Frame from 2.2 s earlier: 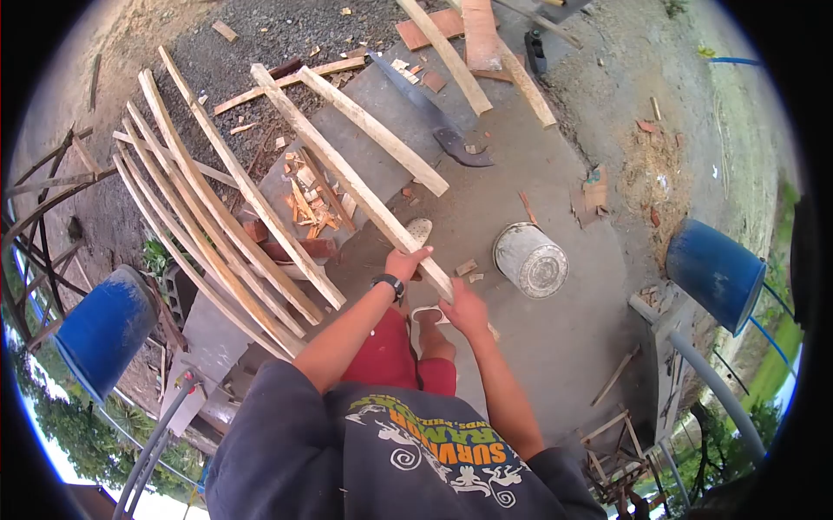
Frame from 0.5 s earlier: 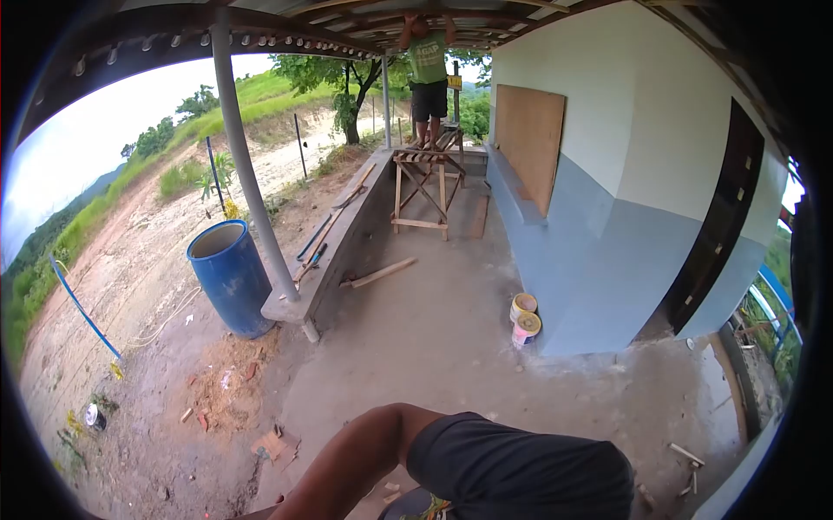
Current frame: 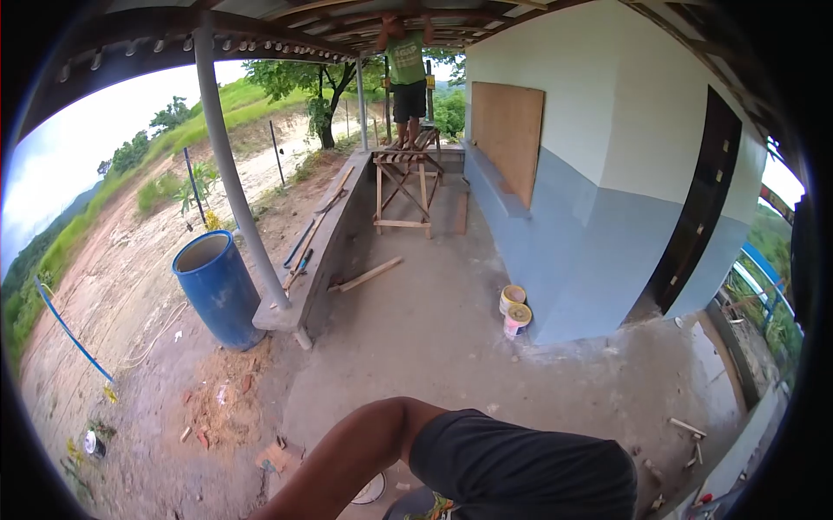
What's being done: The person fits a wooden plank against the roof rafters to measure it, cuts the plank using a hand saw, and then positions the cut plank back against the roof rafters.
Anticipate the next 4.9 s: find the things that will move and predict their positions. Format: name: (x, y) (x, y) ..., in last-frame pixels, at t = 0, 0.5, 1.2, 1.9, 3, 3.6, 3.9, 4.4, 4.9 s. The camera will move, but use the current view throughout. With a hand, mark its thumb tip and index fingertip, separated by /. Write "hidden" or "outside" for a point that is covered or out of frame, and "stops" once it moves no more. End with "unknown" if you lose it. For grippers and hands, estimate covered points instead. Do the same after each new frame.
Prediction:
long wooden plank: hidden hidden (357, 395) (346, 343) (388, 331) (403, 331) stops

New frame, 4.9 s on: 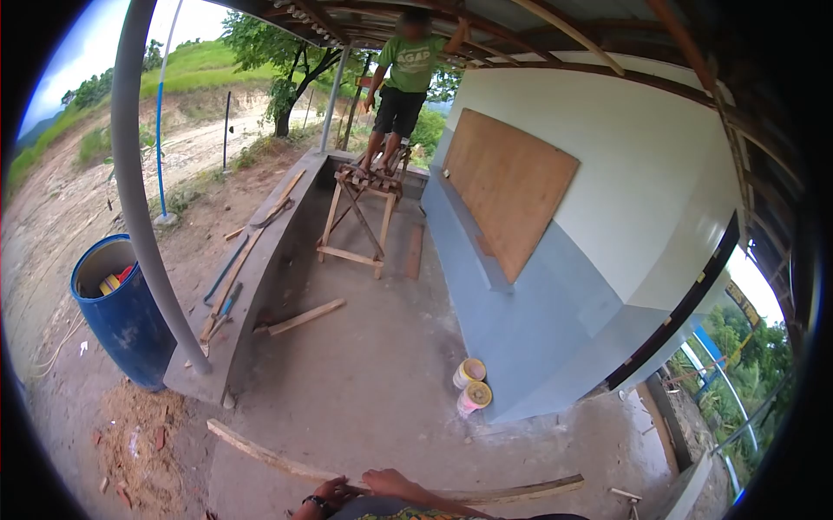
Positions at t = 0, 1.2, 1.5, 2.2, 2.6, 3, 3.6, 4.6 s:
long wooden plank: (396, 495) outside outside outside outside outside outside outside
left hand: (341, 478)/(350, 482) (323, 463)/(326, 468) (297, 473)/(297, 476) (404, 499)/(398, 499) (474, 468)/(468, 469) (569, 487)/(566, 486) (584, 504)/(581, 502) outside
right hand: (370, 492)/(370, 480) outside outside outside outside outside outside outside

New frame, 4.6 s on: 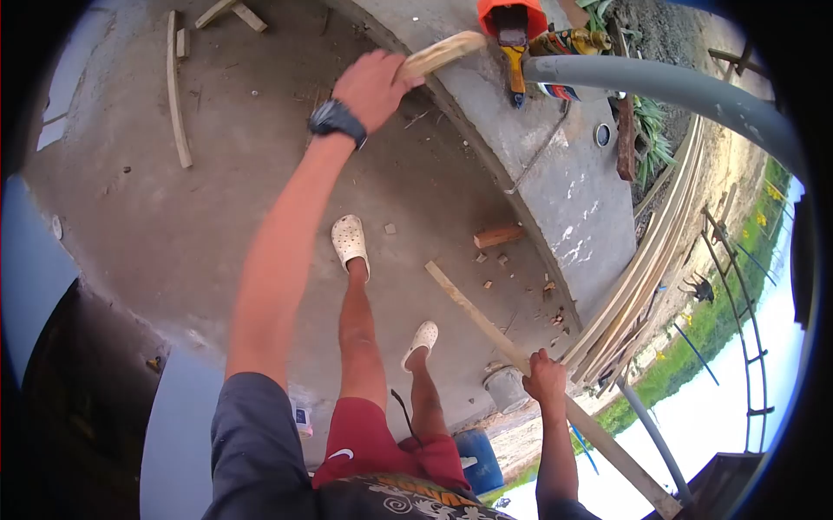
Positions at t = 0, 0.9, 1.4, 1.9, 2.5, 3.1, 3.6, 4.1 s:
long wooden plank: (544, 381) (464, 355) hidden hidden hidden (578, 376) (506, 353) (501, 355)
short orange-brown wood block: (436, 56) outside outside outside outside (297, 403) (343, 159) (343, 159)
left hand: (417, 80)/(403, 63) outside outside outside outside (318, 427)/(305, 426) (330, 192)/(304, 177) (310, 183)/(315, 179)
right hand: (534, 374)/(537, 366) (526, 339)/(526, 324) (436, 448)/(427, 439) (442, 452)/(434, 444) (504, 398)/(502, 387) (534, 375)/(534, 365) (519, 373)/(524, 361) (511, 374)/(518, 362)

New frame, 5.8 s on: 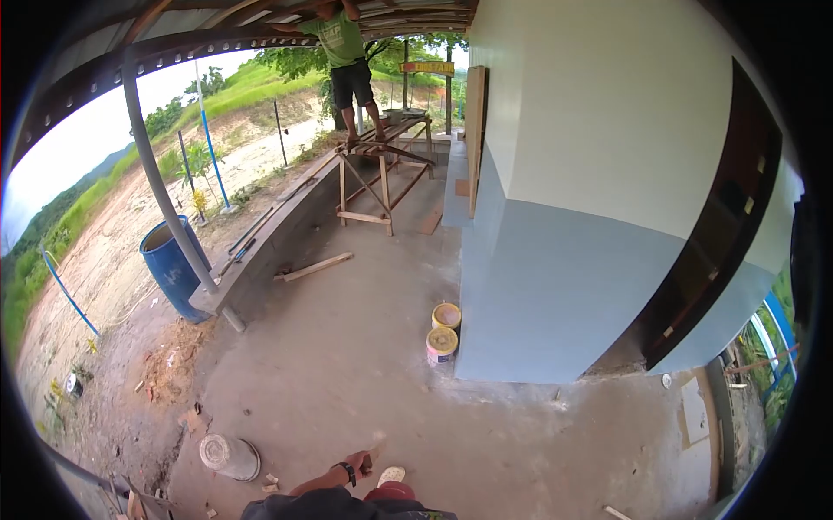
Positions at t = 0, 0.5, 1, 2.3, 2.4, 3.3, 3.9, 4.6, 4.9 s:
long wooden plank: hidden (545, 510) (527, 395) (519, 307) stops
narrow pale wood offcut: (372, 454) (349, 414) (331, 421) (314, 419) (298, 420) (264, 381) stops
left hand: (368, 450)/(368, 457) (338, 412)/(338, 418) (315, 419)/(323, 424) (300, 421)/(306, 424) (287, 421)/(292, 425) (223, 425)/(228, 431) (176, 410)/(175, 409) (151, 503)/(153, 507) outside
right hand: outside (503, 509)/(508, 502) (489, 441)/(493, 439) (431, 382)/(442, 381) (415, 386)/(426, 387) (270, 335)/(277, 335) (174, 407)/(173, 407) (151, 437)/(151, 435) (185, 437)/(188, 433)

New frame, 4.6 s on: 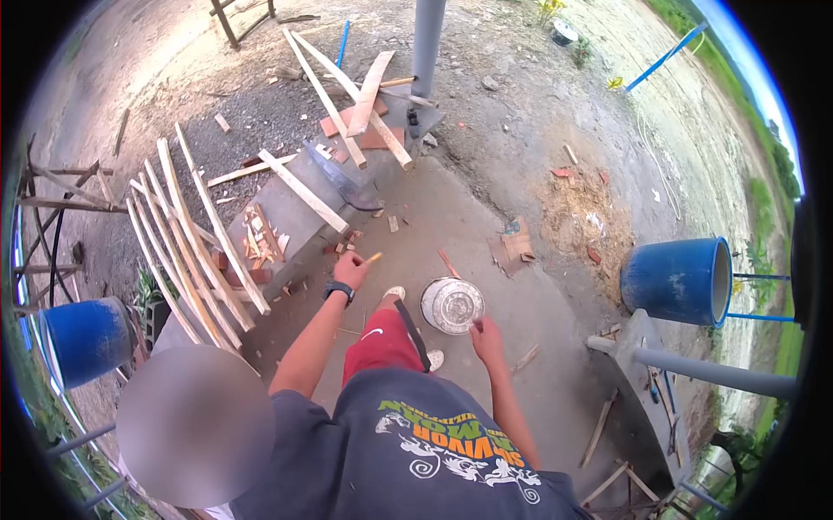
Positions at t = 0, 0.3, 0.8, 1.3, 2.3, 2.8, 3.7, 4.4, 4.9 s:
small yellow pencil: (374, 259) hidden hidden hidden hidden hidden hidden (324, 185) (324, 185)
left hand: (366, 264)/(360, 263) (323, 198)/(322, 204) (370, 186)/(363, 189) (363, 184)/(360, 187) (493, 151)/(484, 159) (636, 181)/(633, 198) (675, 164)/(668, 188) (543, 195)/(542, 201) (554, 254)/(547, 253)
right hand: (472, 328)/(476, 322) (463, 365)/(467, 366) (444, 249)/(447, 253) (468, 297)/(471, 300) (563, 254)/(557, 261) (625, 190)/(629, 194) (656, 192)/(660, 200) (502, 254)/(497, 256) (438, 210)/(433, 209)

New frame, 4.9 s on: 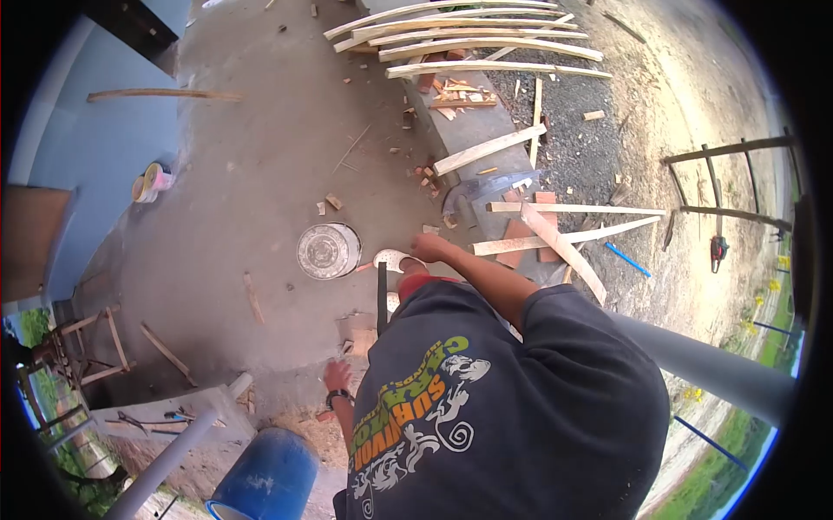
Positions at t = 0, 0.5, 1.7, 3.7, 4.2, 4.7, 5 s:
long wooden plank: (163, 92) (163, 92) (163, 92) (163, 92) (163, 92) (111, 142) (109, 140)
left hand: (327, 359)/(332, 354) (349, 357)/(344, 349) (306, 252)/(309, 259) unknown
right hand: (412, 255)/(415, 252) (483, 186)/(482, 189) (470, 154)/(477, 153) unknown

